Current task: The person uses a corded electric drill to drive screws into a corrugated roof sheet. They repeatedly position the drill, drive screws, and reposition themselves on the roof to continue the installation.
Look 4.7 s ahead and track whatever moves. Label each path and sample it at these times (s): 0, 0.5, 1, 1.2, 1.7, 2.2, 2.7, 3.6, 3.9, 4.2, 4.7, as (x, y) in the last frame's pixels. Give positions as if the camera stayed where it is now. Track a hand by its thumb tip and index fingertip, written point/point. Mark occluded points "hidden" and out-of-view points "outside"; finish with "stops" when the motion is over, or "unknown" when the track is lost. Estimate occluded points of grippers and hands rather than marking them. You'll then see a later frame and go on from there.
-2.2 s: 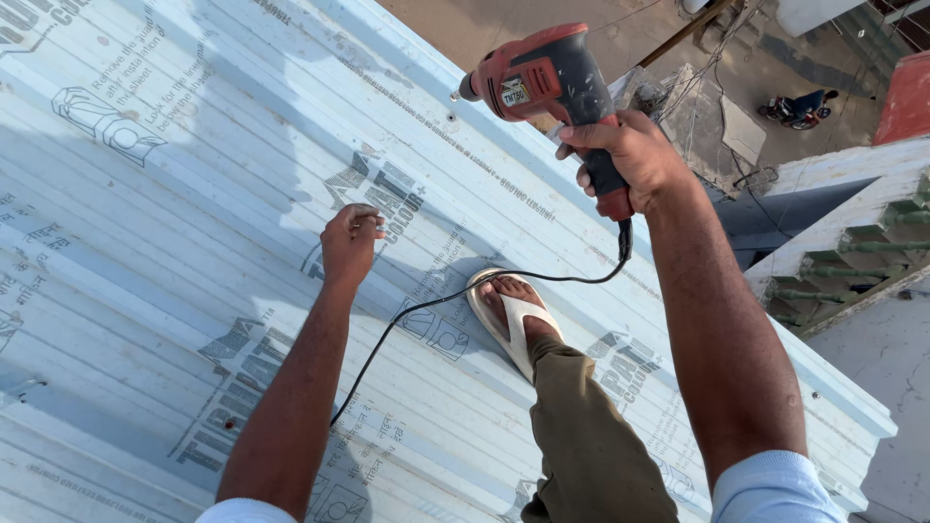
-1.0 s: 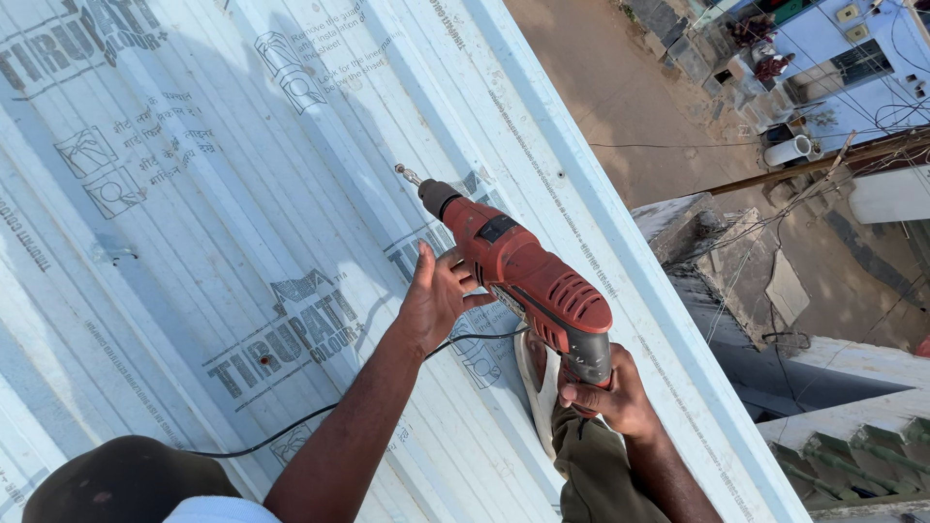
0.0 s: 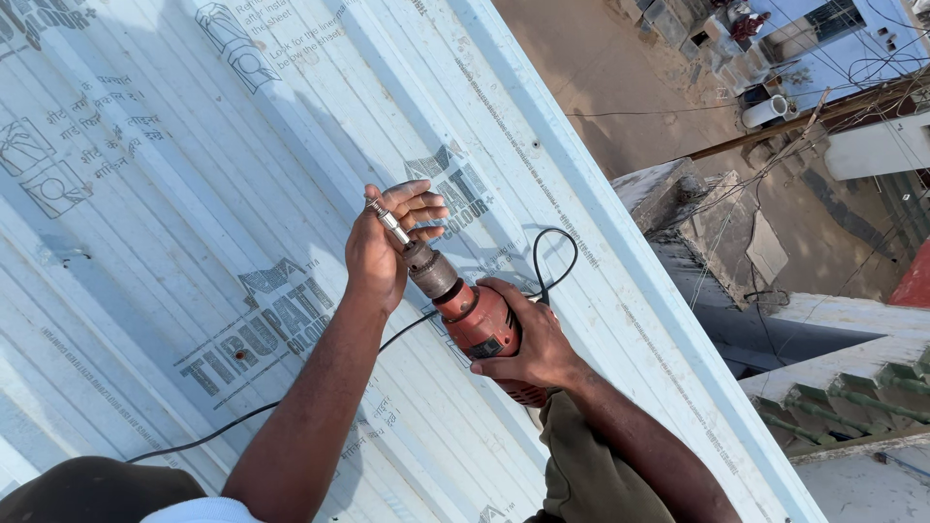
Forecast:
red corded electric drill: (480, 323) (480, 317) (480, 337) (479, 323) (490, 310) (466, 292) (464, 291) (498, 201) (486, 196) (476, 193) (509, 202)
roofing screw with washer: (372, 203) (369, 200) (180, 168) (134, 160) hidden hidden hidden hidden hidden hidden hidden
left hand: (364, 190)/(422, 187) (361, 204)/(384, 208) (187, 188)/(212, 178) (112, 221)/(126, 229) (478, 278)/(502, 280) (428, 242)/(471, 253) (420, 241)/(433, 237) (495, 172)/(495, 173) (482, 171)/(483, 175) (460, 171)/(469, 166) (505, 179)/(504, 182)
right hand: (475, 368)/(484, 282) (473, 365)/(485, 276) (480, 387)/(479, 297) (476, 372)/(483, 290) (483, 333)/(510, 268) (521, 364)/(536, 306) (514, 364)/(532, 317) (538, 256)/(564, 256) (527, 247)/(551, 248) (515, 241)/(544, 239) (526, 263)/(530, 259)

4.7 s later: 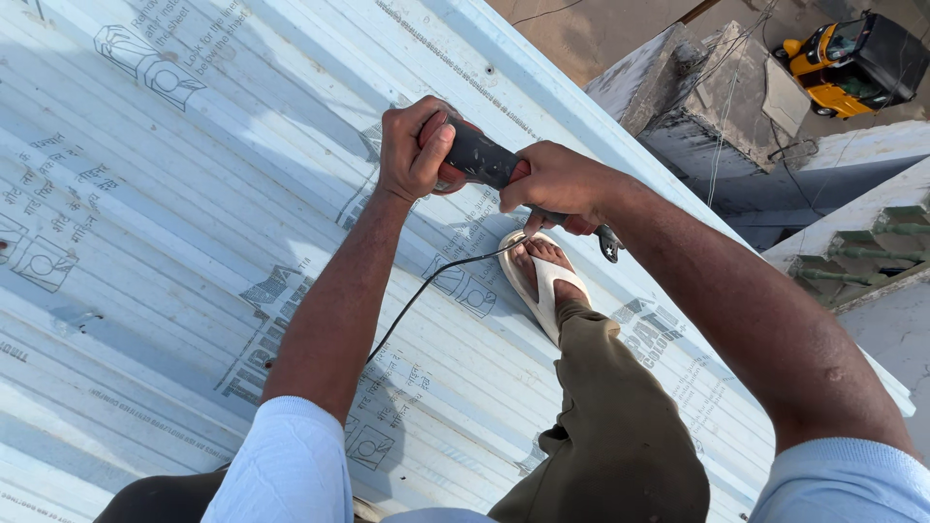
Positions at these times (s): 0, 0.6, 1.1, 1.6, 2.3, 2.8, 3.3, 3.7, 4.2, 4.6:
red corded electric drill: (465, 150) (458, 150) (474, 172) (432, 245) (167, 360) (198, 389) (182, 380) (167, 377) (187, 399) (187, 411)
roofing screw with washer: hidden hidden hidden hidden hidden (89, 245) (22, 95) outside (230, 170) (251, 193)
left hand: (450, 128)/(455, 129) (441, 121)/(450, 126) (463, 143)/(466, 140) (434, 226)/(426, 210) (16, 330)/(144, 318) (155, 369)/(218, 315) (225, 423)/(179, 353) (213, 424)/(162, 354) (217, 461)/(164, 366) (219, 470)/(164, 378)
right hand: (499, 209)/(505, 202) (474, 208)/(505, 214) (489, 233)/(517, 230) (444, 311)/(489, 295) (273, 467)/(309, 356) (308, 442)/(277, 383) (299, 420)/(354, 385) (311, 436)/(367, 407) (270, 218)/(306, 195) (259, 230)/(295, 214)

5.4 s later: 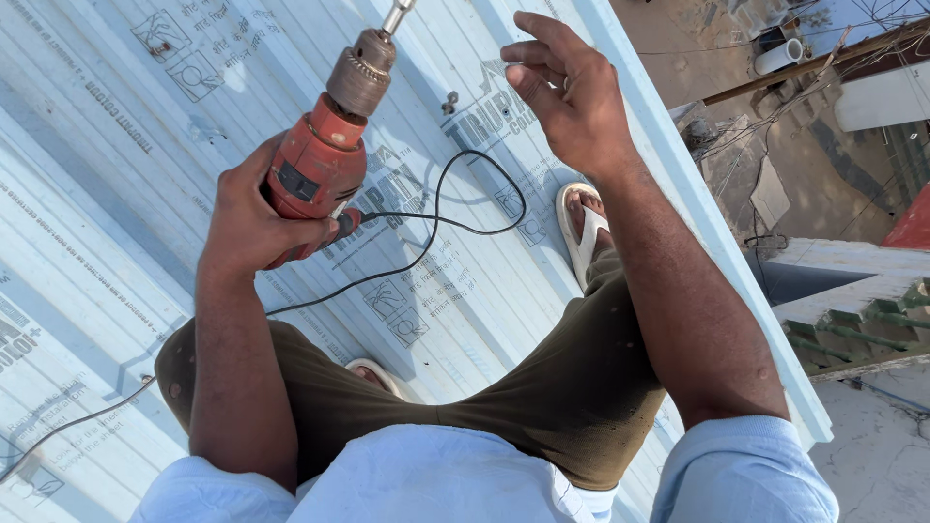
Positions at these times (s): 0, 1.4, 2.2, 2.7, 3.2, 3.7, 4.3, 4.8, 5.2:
red corded electric drill: (317, 167) (372, 228) (367, 224) (366, 217) (382, 219) (375, 205) (366, 191) (362, 187) (360, 181)
left hand: (332, 227)/(310, 135) (385, 183)/(373, 211) (363, 186)/(360, 196) (353, 198)/(363, 201) (368, 190)/(377, 201) (373, 174)/(374, 178) (373, 166)/(365, 181) (365, 160)/(363, 172) (362, 158)/(366, 167)
right hand: (522, 72)/(530, 28) (392, 260)/(422, 259) (399, 254)/(424, 238) (376, 270)/(401, 267) (386, 271)/(409, 268) (375, 255)/(400, 248) (393, 236)/(419, 233) (381, 234)/(405, 230) (384, 231)/(407, 228)

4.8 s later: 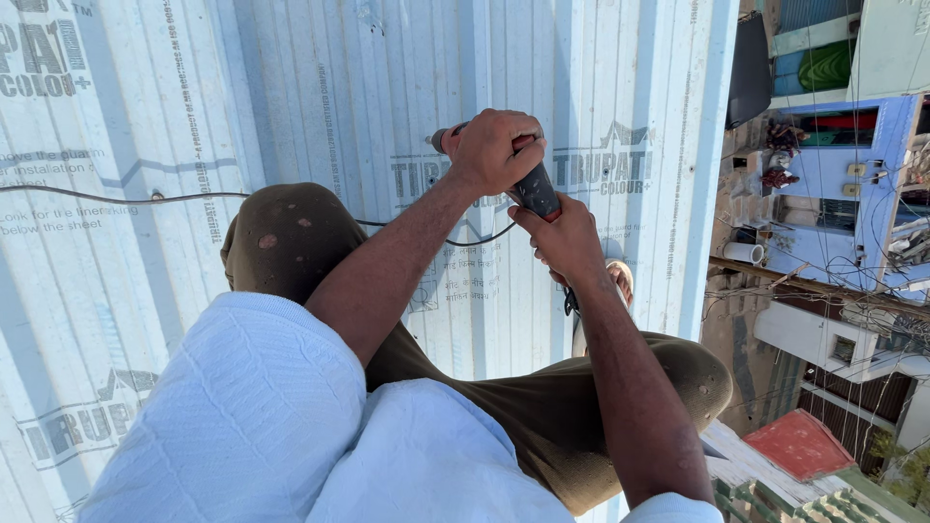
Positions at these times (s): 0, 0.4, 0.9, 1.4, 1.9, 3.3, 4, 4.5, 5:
red corded electric drill: (519, 166) (520, 160) (520, 170) (634, 131) (635, 160) (556, 232) (502, 178) (516, 211) (508, 203)
roofing screw with washer: hidden hidden hidden outside outside outside outside (687, 68) (782, 107)
left hand: (537, 147)/(524, 154) (538, 143)/(529, 151) (522, 37)/(521, 57) outside outside outside (497, 103)/(518, 83) (524, 240)/(557, 183) (522, 250)/(546, 207)
right hand: (512, 214)/(527, 223) (513, 212)/(526, 222) (531, 214)/(538, 229) (659, 235)/(635, 224) (677, 287)/(645, 244) (621, 347)/(646, 294) (521, 293)/(562, 222) (730, 105)/(707, 70) (812, 98)/(790, 96)

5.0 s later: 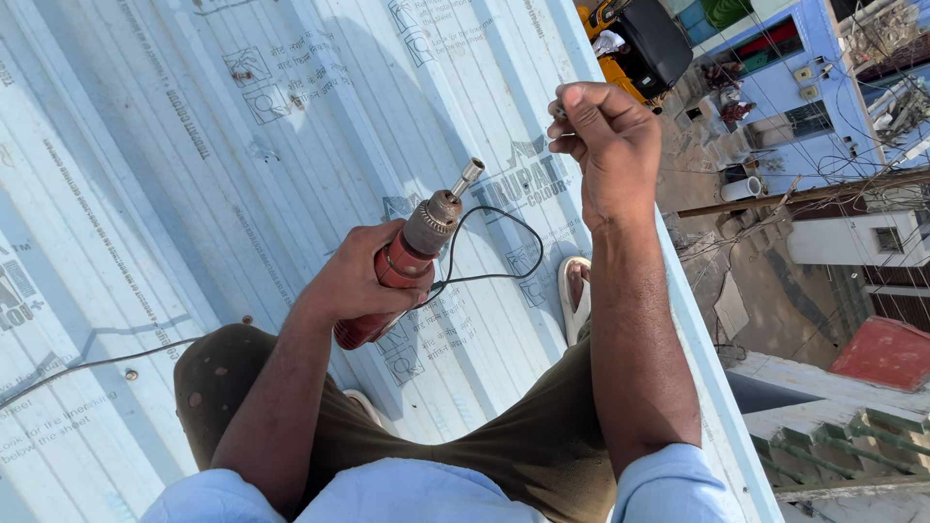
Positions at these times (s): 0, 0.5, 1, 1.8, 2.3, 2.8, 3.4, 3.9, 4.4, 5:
red corded electric drill: (395, 276) (336, 243) (386, 205) (296, 168) (274, 282) (271, 335) (308, 377) (296, 375) (274, 377) (229, 363)
left hand: (425, 310)/(431, 266) (266, 184)/(291, 176) (256, 294)/(227, 277) outside (213, 491)/(120, 502) (218, 486)/(133, 497) (253, 458)/(209, 435) (337, 389)/(315, 369) (313, 389)/(294, 368) (219, 345)/(230, 337)
right hand: (574, 97)/(564, 101) (417, 318)/(399, 234) (438, 268)/(458, 256) (338, 238)/(347, 187) (310, 316)/(334, 312) (323, 381)/(330, 362) (371, 414)/(365, 387) (371, 402)/(371, 378) (343, 407)/(346, 378) (276, 388)/(302, 372)

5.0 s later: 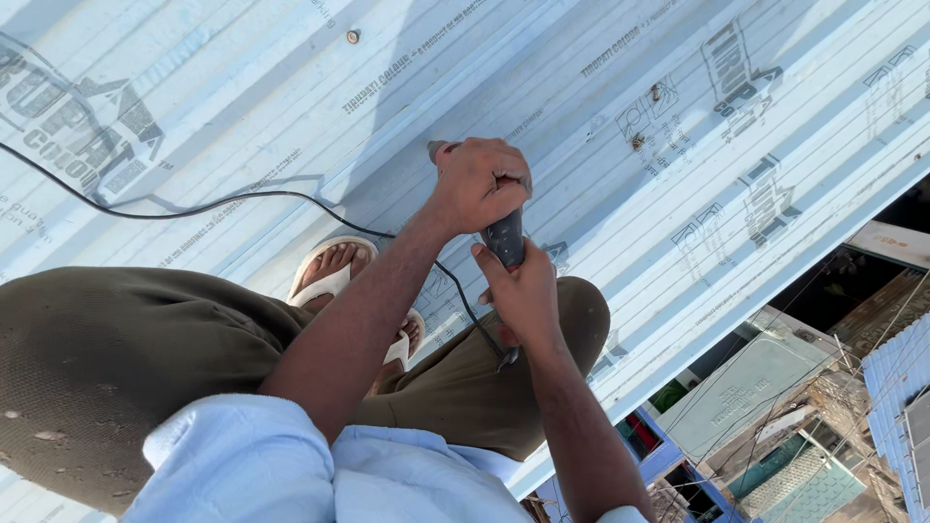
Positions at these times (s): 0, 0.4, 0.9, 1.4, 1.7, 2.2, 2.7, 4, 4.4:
red corded electric drill: (491, 196) (473, 224) (477, 210) (499, 197) (481, 214) (464, 187) (475, 191) (490, 230) (485, 226)
left hand: (521, 194)/(522, 194) (503, 199)/(502, 199) (506, 183)/(499, 191) (523, 166)/(519, 176) (515, 185)/(508, 192) (473, 151)/(481, 165) (498, 158)/(504, 169) (522, 196)/(508, 203) (522, 190)/(511, 198)
right hand: (476, 250)/(489, 264) (442, 251)/(449, 249) (445, 236)/(453, 237) (472, 235)/(489, 233) (448, 245)/(463, 248) (446, 242)/(470, 230) (441, 227)/(470, 240) (442, 247)/(457, 263) (439, 243)/(457, 259)

